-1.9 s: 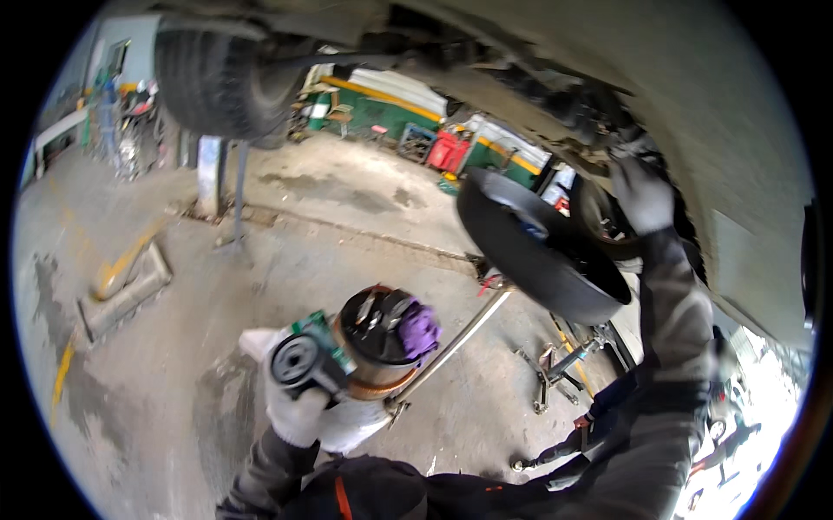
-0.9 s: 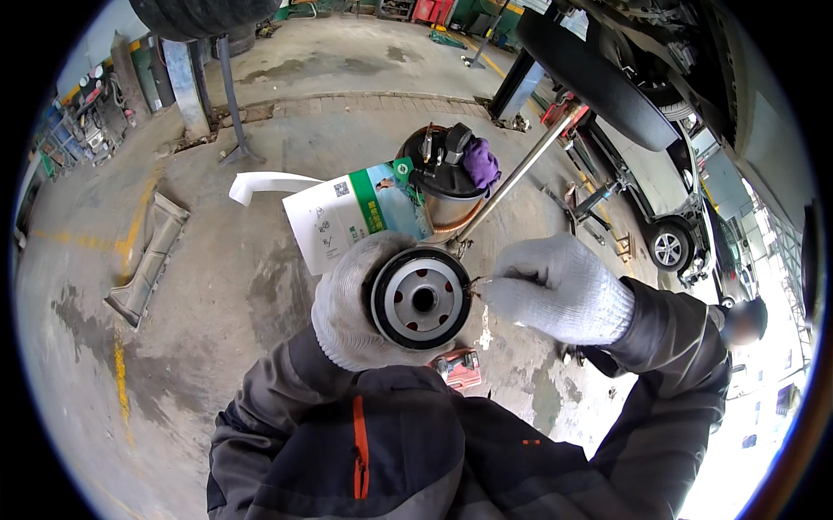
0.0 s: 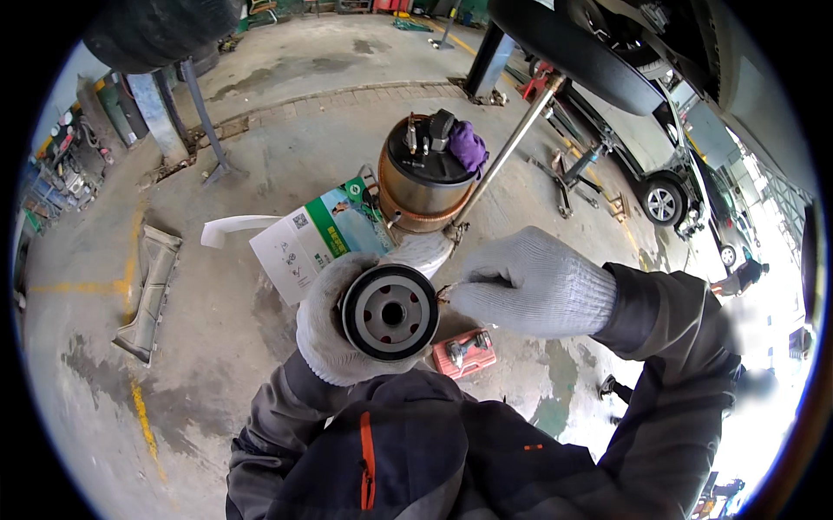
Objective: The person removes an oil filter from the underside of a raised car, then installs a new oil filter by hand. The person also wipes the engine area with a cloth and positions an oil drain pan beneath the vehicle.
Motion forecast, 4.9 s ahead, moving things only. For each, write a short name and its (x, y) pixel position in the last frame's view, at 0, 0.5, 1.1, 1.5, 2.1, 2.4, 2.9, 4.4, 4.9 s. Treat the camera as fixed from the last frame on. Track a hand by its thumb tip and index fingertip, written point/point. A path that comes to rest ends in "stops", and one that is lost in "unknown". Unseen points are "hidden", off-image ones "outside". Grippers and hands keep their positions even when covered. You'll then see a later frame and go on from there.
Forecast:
black oil filter: (391, 312) (403, 297) (375, 267) (334, 247) (369, 250) (383, 235) (418, 204) (405, 245) (407, 229)
green and white cardboard box: (319, 238) (332, 224) (371, 217) (390, 233) (412, 217) (421, 207) (344, 162) (288, 174) (287, 170)
small scrap of clear plastic film: (444, 294) (453, 299) hidden hidden hidden hidden hidden (464, 210) (471, 209)
left hand: (415, 347)/(361, 260) (426, 342)/(372, 245) (416, 293)/(375, 228) (290, 270)/(308, 232) (355, 278)/(354, 237) (380, 261)/(376, 221) (448, 230)/(379, 172) (422, 261)/(356, 183) (433, 243)/(365, 173)
right hand: (463, 302)/(466, 301) (471, 306)/(482, 305) (581, 155)/(588, 156) outside outside outside (647, 12)/(646, 8) (484, 206)/(500, 215) (490, 232)/(504, 235)

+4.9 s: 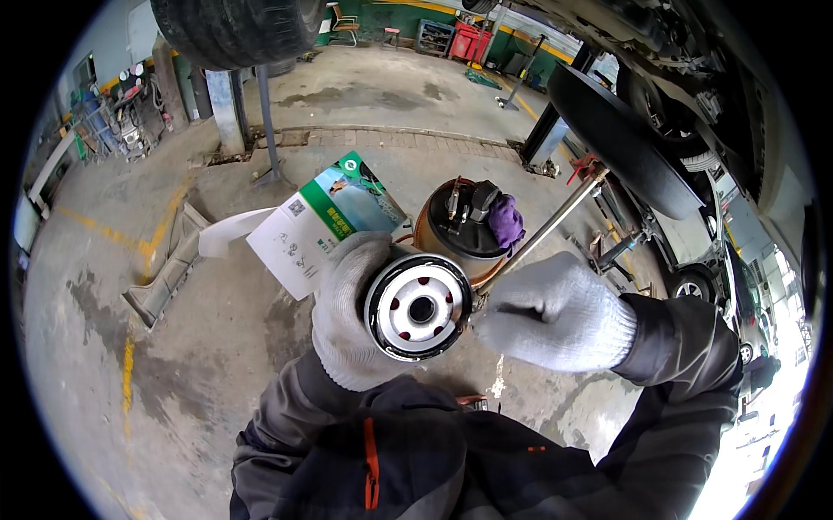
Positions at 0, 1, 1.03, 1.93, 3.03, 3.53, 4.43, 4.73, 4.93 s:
black oil filter: (418, 305) (411, 314) (415, 314) (442, 315) (396, 379) (425, 373) (491, 357) (529, 346) (538, 345)
green and white cardboard box: (323, 224) (311, 225) (314, 223) (330, 235) (371, 301) (384, 282) (450, 287) (467, 228) (475, 213)
small scrap of clear plastic film: (478, 304) (480, 318) (480, 324) (433, 368) (462, 272) hidden hidden hidden hidden
left hand: (440, 321)/(390, 247) (438, 325)/(371, 248) (438, 324)/(373, 249) (449, 328)/(418, 277) (390, 401)/(407, 352) (421, 393)/(442, 342) (454, 342)/(467, 317) (463, 276)/(484, 272) (478, 258)/(489, 255)
right hand: (488, 330)/(502, 334) (498, 329)/(512, 334) (497, 335)/(514, 339) (455, 370)/(498, 367) (452, 284)/(447, 279) (403, 294)/(418, 267) (456, 389)/(491, 335) (500, 374)/(532, 330) (514, 370)/(544, 329)

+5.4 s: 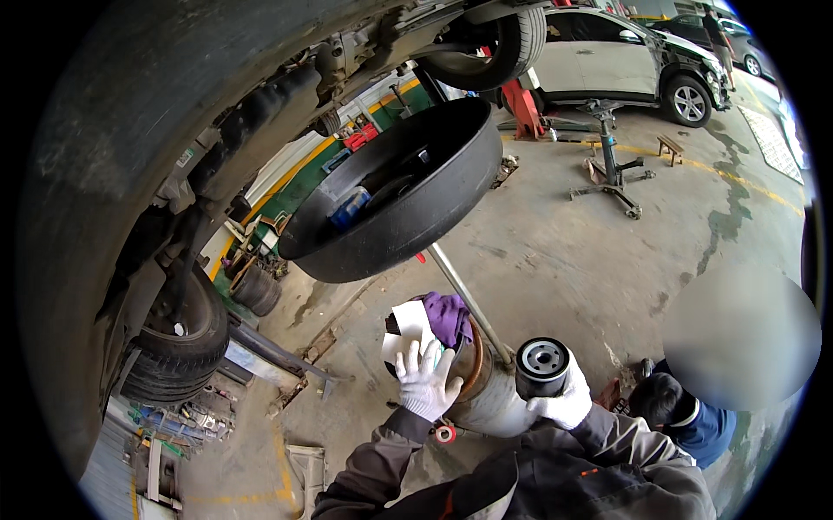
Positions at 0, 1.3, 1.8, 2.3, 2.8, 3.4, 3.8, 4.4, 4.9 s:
black oil filter: (541, 368) (536, 368) (536, 375) (526, 367) (528, 357) (554, 360) (541, 353) (535, 351) (542, 352)
purple cloth: (446, 317) (447, 318) (436, 293) (293, 291) (218, 207) (317, 78) (338, 74) (321, 101) (338, 79)
left hand: (460, 380)/(448, 353) (430, 314)/(436, 300) (420, 288)/(426, 279) (280, 289)/(287, 279) (240, 220)/(226, 205) (266, 45)/(257, 30) (302, 63)/(284, 33) (280, 100)/(270, 83) (303, 70)/(292, 48)
right hand: (529, 408)/(543, 347) (511, 401)/(549, 349) (512, 406)/(547, 358) (508, 400)/(531, 352) (517, 393)/(529, 343) (539, 386)/(555, 347) (527, 384)/(540, 344) (523, 384)/(534, 341) (531, 381)/(543, 342)

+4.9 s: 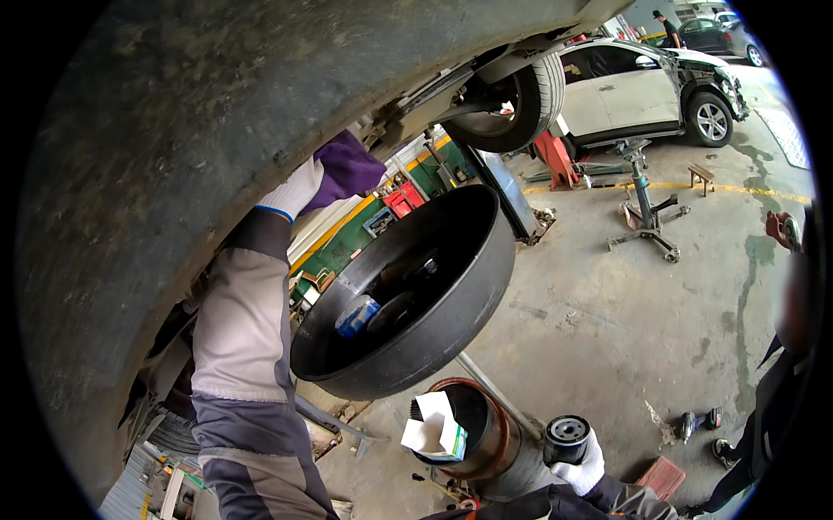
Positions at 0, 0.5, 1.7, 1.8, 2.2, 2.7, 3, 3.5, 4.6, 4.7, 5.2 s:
black oil filter: (566, 439) (557, 435) (601, 372) (568, 277) (386, 138) hidden hidden hidden hidden (309, 107) (351, 93)
purple cloth: (345, 168) (337, 174) (318, 283) (303, 311) (290, 357) (339, 478) (396, 504) (431, 493) (461, 516) outside outside
left hand: (313, 155)/(299, 132) (294, 162)/(276, 147) (281, 253)/(277, 253) (263, 299)/(260, 292) (256, 397)/(252, 384) (317, 479)/(317, 476) (358, 501)/(363, 496) (425, 508)/(423, 507) outside outside outside
right hand: (551, 469)/(569, 428) (542, 467)/(558, 424) (569, 440)/(613, 318) (555, 357)/(586, 217) (392, 175)/(403, 115) (313, 159)/(324, 138) (305, 152)/(318, 127) (299, 143)/(312, 109) (324, 81)/(330, 54) (312, 105)/(310, 74) (361, 89)/(367, 65)

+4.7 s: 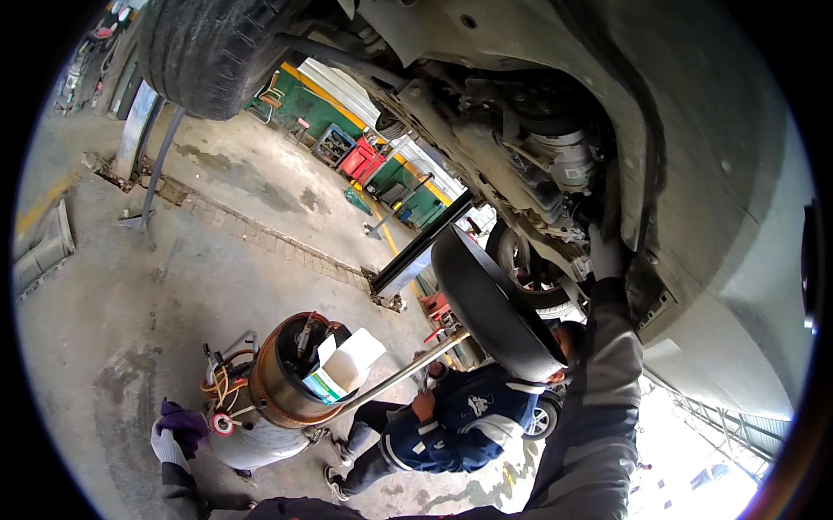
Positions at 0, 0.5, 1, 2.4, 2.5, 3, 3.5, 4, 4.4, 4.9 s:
black oil filter: (588, 213) (577, 218) (591, 220) (596, 222) (597, 223) (600, 228) (611, 228) (599, 224) hidden hidden
purple cloth: (184, 425) (159, 435) (168, 430) (179, 454) (178, 453) (186, 447) (193, 462) (202, 467) (198, 467) (214, 475)
left hand: (164, 422)/(163, 413) (141, 432)/(138, 420) (151, 425)/(148, 413) (162, 447)/(160, 436) (162, 445)/(160, 435) (170, 436)/(169, 425) (177, 449)/(175, 440) (188, 454)/(188, 446) (190, 453)/(190, 447) (197, 463)/(201, 457)
right hand: (596, 225)/(608, 217) (584, 234)/(593, 231) (597, 238)/(607, 239) (596, 218)/(620, 215) (600, 214)/(610, 221) (598, 223)/(625, 219) (620, 218)/(626, 221) (597, 220)/(620, 220) (625, 222)/(640, 213) (600, 237)/(606, 257)

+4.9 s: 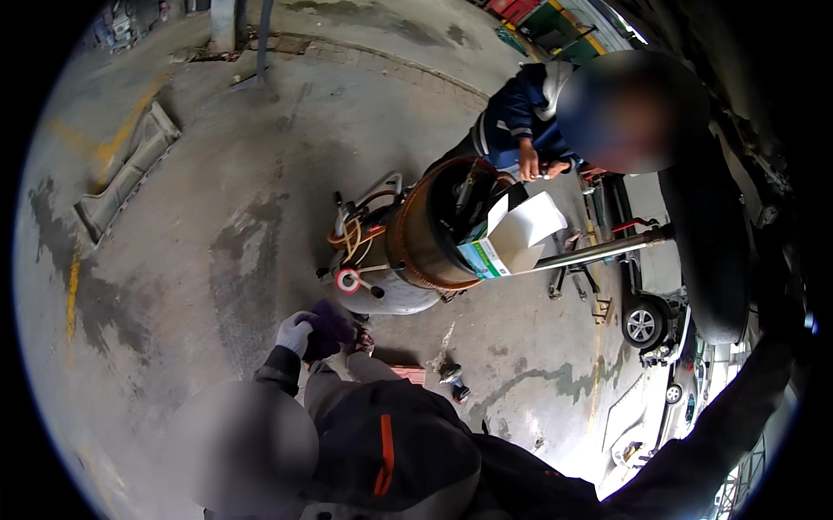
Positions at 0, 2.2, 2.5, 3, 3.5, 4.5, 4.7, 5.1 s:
purple cloth: (328, 329) (371, 229) (377, 229) (373, 235) stops
wheeled oil drainer with black pan: (445, 227) (445, 227) (445, 227) (445, 227) (442, 234) (431, 224) (425, 212) (406, 183)
metal wrench: hidden hidden hidden hidden hidden (420, 292) (434, 272) (479, 306)
left hand: (310, 326)/(316, 319) (378, 227)/(370, 220) (373, 226)/(370, 219) (426, 299)/(425, 296) (418, 286)/(427, 283) (378, 252)/(406, 248) (370, 238)/(395, 236) (359, 206)/(368, 206)

